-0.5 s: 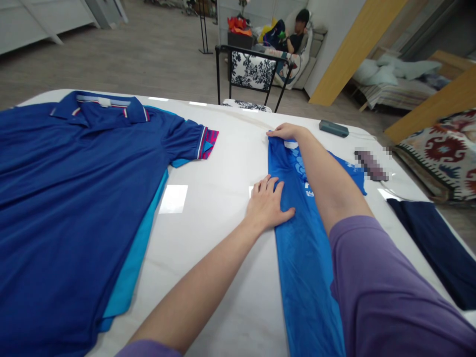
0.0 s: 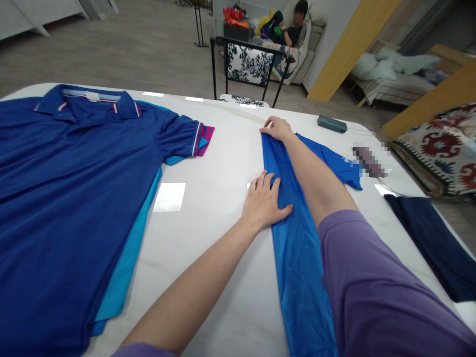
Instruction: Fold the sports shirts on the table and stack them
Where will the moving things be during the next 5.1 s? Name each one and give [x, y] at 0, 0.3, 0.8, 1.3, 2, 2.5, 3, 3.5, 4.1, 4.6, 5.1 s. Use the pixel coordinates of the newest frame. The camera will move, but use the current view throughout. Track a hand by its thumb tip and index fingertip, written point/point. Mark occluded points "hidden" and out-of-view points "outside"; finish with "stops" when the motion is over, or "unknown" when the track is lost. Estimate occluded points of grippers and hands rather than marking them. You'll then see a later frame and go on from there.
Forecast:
bright blue printed T-shirt: [299, 243] [325, 243] [338, 251] [331, 255] [349, 269] [310, 248] [305, 247] [309, 241] [321, 251] [346, 287] outside
left hand: [292, 205]/[282, 179] [292, 206]/[281, 179] [293, 216]/[277, 185] [366, 182]/[355, 176] [346, 131]/[339, 141] [294, 162]/[278, 151] [316, 146]/[305, 145] unknown
right hand: [262, 127]/[267, 124] [296, 173]/[295, 161] outside/[325, 339] outside/[438, 356] outside outside [361, 356]/[361, 351] [357, 353]/[359, 349] outside/[360, 343] outside outside

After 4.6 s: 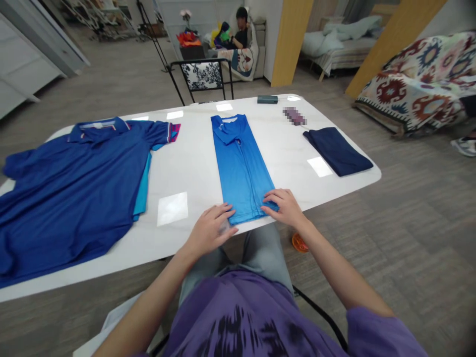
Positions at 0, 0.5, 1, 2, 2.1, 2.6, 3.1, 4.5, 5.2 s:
bright blue printed T-shirt: [241, 166] [237, 188] [224, 187] [234, 170] [233, 172] [279, 145] [357, 146] hidden hidden
dark blue polo shirt: [82, 188] [82, 188] [82, 188] [82, 188] [82, 188] [82, 188] hidden [89, 193] [91, 208]
left hand: [235, 230]/[238, 213] [224, 257]/[230, 253] [192, 195]/[190, 201] [214, 150]/[203, 147] [215, 151]/[207, 149] [254, 130]/[237, 108] [328, 117]/[326, 112] [120, 238]/[106, 231] [91, 244]/[92, 243]
right hand: [263, 211]/[264, 203] [281, 244]/[270, 242] [268, 185]/[267, 168] [243, 146]/[251, 144] [241, 147]/[245, 146] [315, 130]/[314, 130] [374, 111]/[378, 110] [225, 149]/[230, 148] [158, 134]/[166, 135]

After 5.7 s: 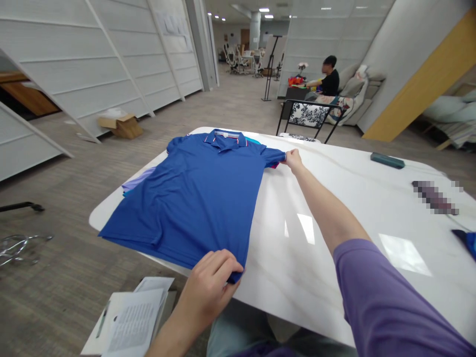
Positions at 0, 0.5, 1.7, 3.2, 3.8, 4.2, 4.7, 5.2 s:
dark blue polo shirt: [201, 196] [275, 231] [319, 240] [334, 245] [315, 231] [338, 222] [347, 228] [355, 235]
left hand: [233, 273]/[241, 275] outside [314, 162]/[303, 156] [305, 194]/[305, 188] [316, 158]/[311, 152] [307, 201]/[305, 194] [264, 274]/[267, 263] [257, 278]/[256, 273]

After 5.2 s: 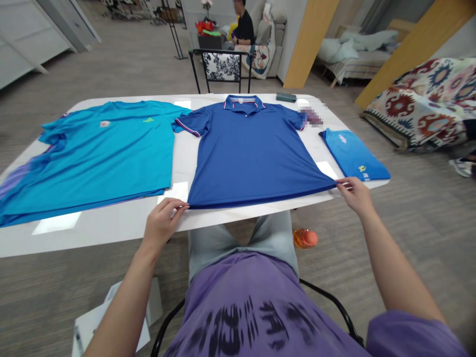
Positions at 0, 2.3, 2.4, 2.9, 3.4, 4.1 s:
dark blue polo shirt: [253, 151] [277, 157] [279, 157] [267, 161] [257, 157] [269, 151]
right hand: [338, 184]/[337, 182] [268, 200]/[263, 190] [270, 198]/[266, 190] [242, 118]/[242, 118] unknown

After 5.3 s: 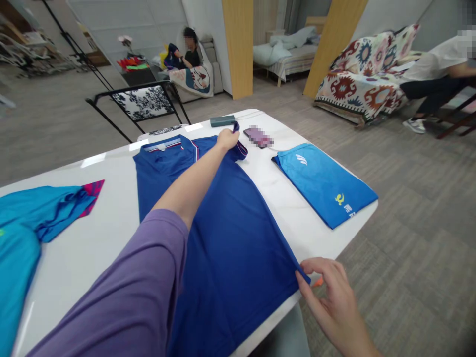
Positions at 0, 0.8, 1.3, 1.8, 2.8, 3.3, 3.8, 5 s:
dark blue polo shirt: [223, 238] [195, 248] [201, 236] [195, 239] [189, 239] [187, 253] outside [194, 230]
left hand: [237, 135]/[235, 136] [158, 157]/[149, 150] [191, 134]/[189, 135] [199, 139]/[199, 134] outside outside unknown
right hand: [301, 278]/[301, 274] [227, 324]/[223, 317] [234, 282]/[231, 283] [234, 290]/[231, 283] [235, 321]/[235, 307] outside unknown

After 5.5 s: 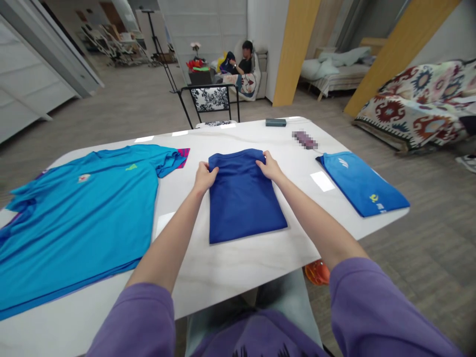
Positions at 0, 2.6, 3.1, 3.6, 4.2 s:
dark blue polo shirt: [244, 194] [357, 197] stops
turquoise T-shirt: [86, 218] [96, 210] [98, 208] [93, 211] [166, 248]
left hand: [218, 169]/[211, 166] [132, 268]/[135, 257] [135, 263]/[134, 255] [125, 255]/[131, 246] [235, 338]/[235, 311]

